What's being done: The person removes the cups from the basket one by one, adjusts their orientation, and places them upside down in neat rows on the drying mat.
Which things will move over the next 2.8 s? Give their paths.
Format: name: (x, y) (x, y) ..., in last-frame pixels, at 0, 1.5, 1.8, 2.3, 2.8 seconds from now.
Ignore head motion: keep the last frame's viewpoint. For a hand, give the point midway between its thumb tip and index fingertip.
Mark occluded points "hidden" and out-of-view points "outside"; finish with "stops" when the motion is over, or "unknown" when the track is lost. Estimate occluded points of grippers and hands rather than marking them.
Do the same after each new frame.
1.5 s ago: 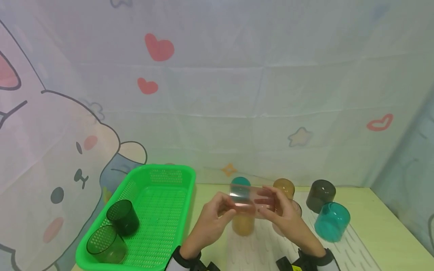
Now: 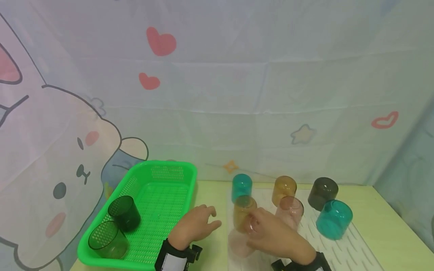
translucent pink cup: (245, 237) (247, 243) stops
left hand: (224, 213) (224, 212) (224, 213) (215, 206) (188, 196)
right hand: (249, 222) (247, 230) (247, 230) (259, 211) (274, 201)

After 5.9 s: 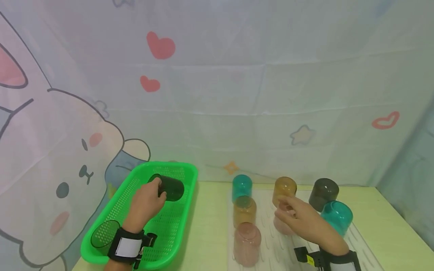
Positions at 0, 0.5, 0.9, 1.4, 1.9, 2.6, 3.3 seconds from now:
dark gray cup: (168, 188) (189, 183) (206, 184) (226, 188) (247, 197) (257, 201) (261, 198)
left hand: (175, 188) (193, 187) (206, 187) (222, 190) (237, 197) (248, 206) (246, 203)
right hand: (275, 199) (276, 199) (275, 194) (273, 191) (270, 189) (270, 189) (274, 187)

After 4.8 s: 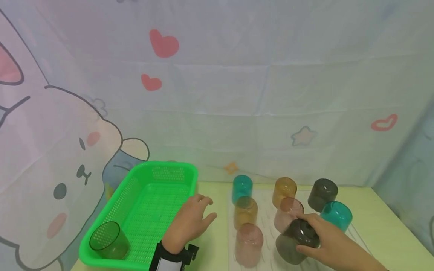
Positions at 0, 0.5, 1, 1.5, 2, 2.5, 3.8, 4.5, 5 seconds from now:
translucent pale pink cup: (110, 241) (110, 241) (110, 241) (110, 241) (110, 241) (110, 241) (115, 240) (137, 224) (162, 202)
left hand: (220, 203) (220, 205) (221, 206) (223, 210) (207, 211) (167, 206) (139, 219) (150, 207) (168, 195)

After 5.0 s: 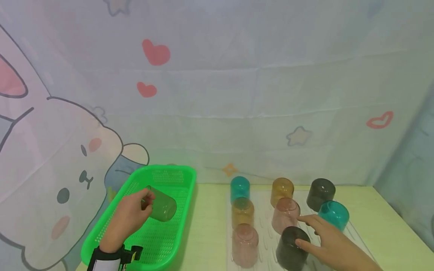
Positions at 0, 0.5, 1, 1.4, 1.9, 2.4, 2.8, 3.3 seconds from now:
translucent pale pink cup: (159, 204) (175, 193) (207, 192) (226, 194) (245, 198) (250, 199) (254, 200) (255, 202)
left hand: (165, 197) (179, 192) (205, 189) (221, 191) (235, 195) (239, 196) stops
right hand: (295, 222) (296, 218) (289, 210) (281, 204) (270, 200) (264, 193) stops

